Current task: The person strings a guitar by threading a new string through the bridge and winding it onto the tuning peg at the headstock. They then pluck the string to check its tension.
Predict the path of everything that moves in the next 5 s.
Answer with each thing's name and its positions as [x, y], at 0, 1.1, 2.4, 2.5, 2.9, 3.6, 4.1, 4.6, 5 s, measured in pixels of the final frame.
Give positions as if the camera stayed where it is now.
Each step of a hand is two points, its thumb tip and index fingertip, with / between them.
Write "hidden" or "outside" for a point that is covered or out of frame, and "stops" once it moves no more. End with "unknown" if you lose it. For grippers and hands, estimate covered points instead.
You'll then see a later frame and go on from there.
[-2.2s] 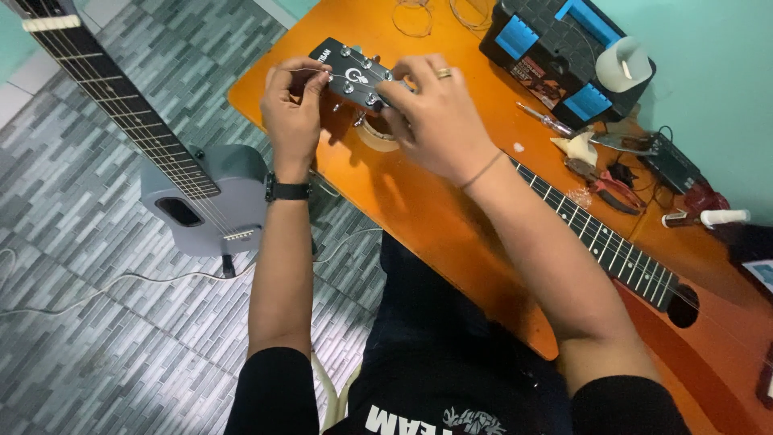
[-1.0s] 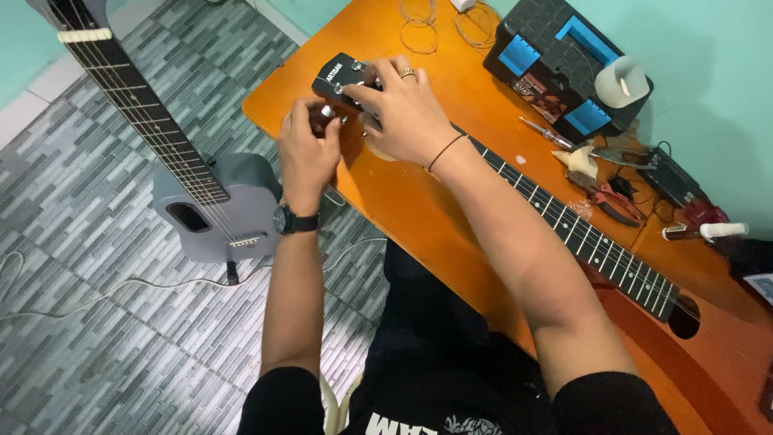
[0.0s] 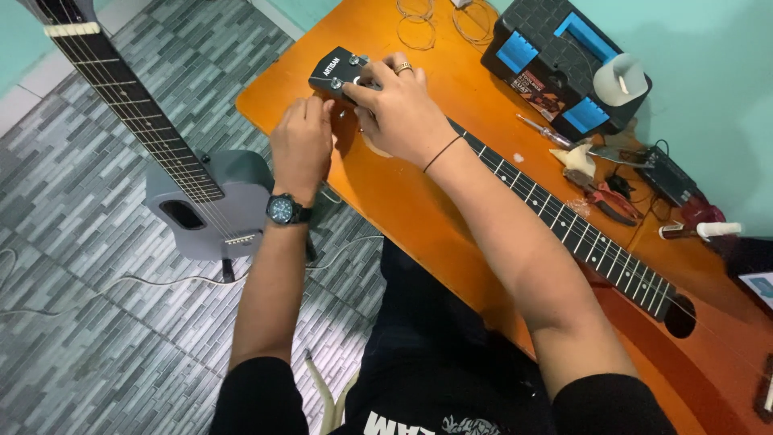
right hand: [364, 106]/[347, 91] [365, 107]/[348, 87] [364, 106]/[350, 90] [365, 106]/[347, 88] [361, 102]/[343, 84] [375, 82]/[344, 88] [357, 103]/[345, 84] [369, 113]/[359, 89] [367, 112]/[356, 85]

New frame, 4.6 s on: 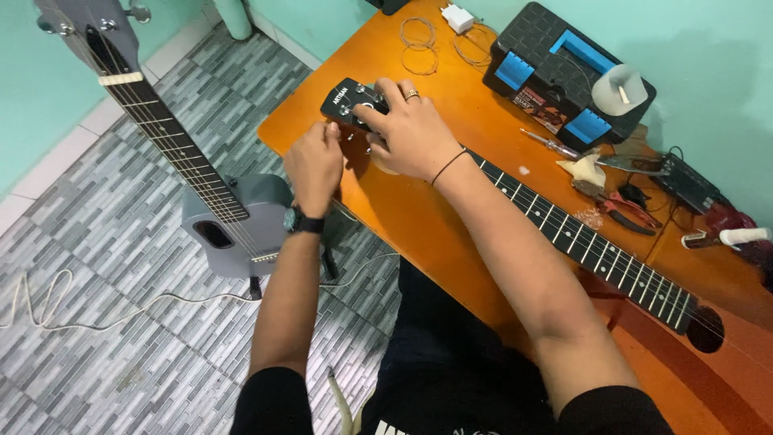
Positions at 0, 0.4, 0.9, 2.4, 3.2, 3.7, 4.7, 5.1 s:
left hand: [333, 126]/[332, 140] [337, 129]/[328, 140] [340, 132]/[329, 132] [349, 125]/[338, 118] [347, 130]/[340, 126] [347, 126]/[337, 125] [345, 132]/[338, 128] [342, 121]/[340, 131]
right hand: [373, 135]/[363, 113] [371, 133]/[360, 110] [370, 136]/[357, 111] [420, 158]/[404, 122] [473, 182]/[476, 172] [478, 186]/[484, 171] [479, 188]/[480, 183] [479, 187]/[485, 175]

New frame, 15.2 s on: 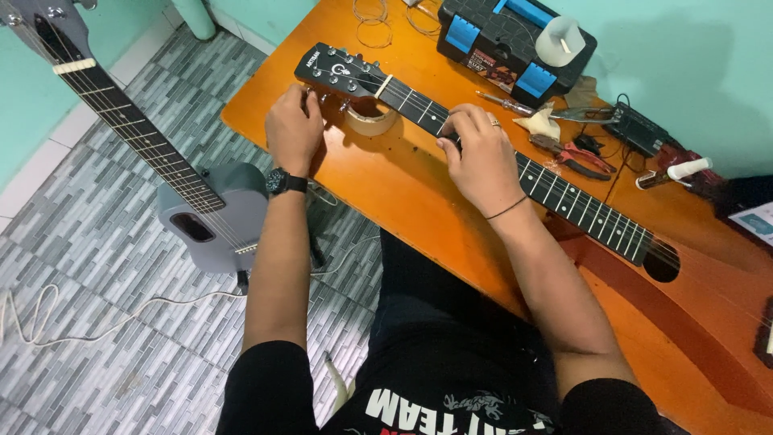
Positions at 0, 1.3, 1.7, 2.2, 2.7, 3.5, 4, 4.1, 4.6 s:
coiled guitar string: [373, 34] [373, 34] [373, 34] hidden hidden [432, 167] [483, 212] [498, 234] [592, 281]
left hand: [311, 94]/[310, 101] [304, 88]/[312, 112] [348, 42]/[343, 46] [380, 41]/[375, 39] [392, 29]/[385, 24] [417, 147]/[422, 142] [470, 194]/[475, 193] [486, 214]/[491, 214] [584, 260]/[587, 259]
right hand: [438, 139]/[445, 135] [441, 140]/[450, 138] [441, 138]/[453, 124] [440, 138]/[453, 135] [440, 137]/[453, 128] [457, 141]/[462, 141] [521, 190]/[526, 178] [540, 201]/[548, 191] [629, 256]/[635, 261]

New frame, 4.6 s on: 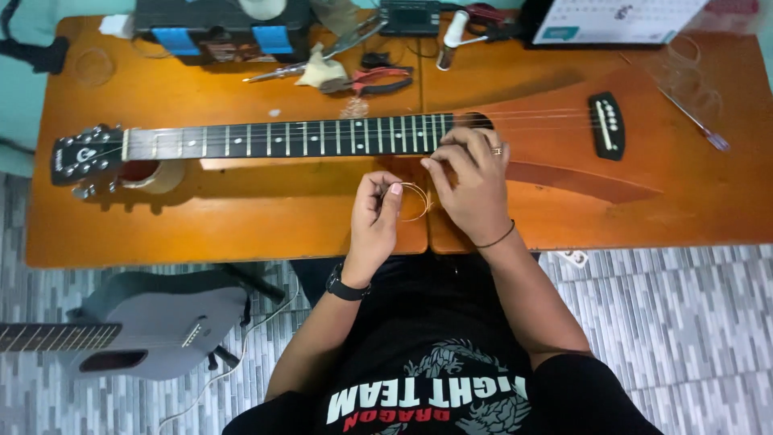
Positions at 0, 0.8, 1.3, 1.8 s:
coiled guitar string: [408, 201] [456, 193] [458, 204] [456, 206]
left hand: [394, 185]/[400, 181] [437, 189]/[444, 176] [434, 199]/[441, 190] [445, 223]/[448, 213]
right hand: [425, 157]/[435, 157] [462, 184]/[463, 182] [469, 182]/[473, 171] [457, 189]/[454, 185]

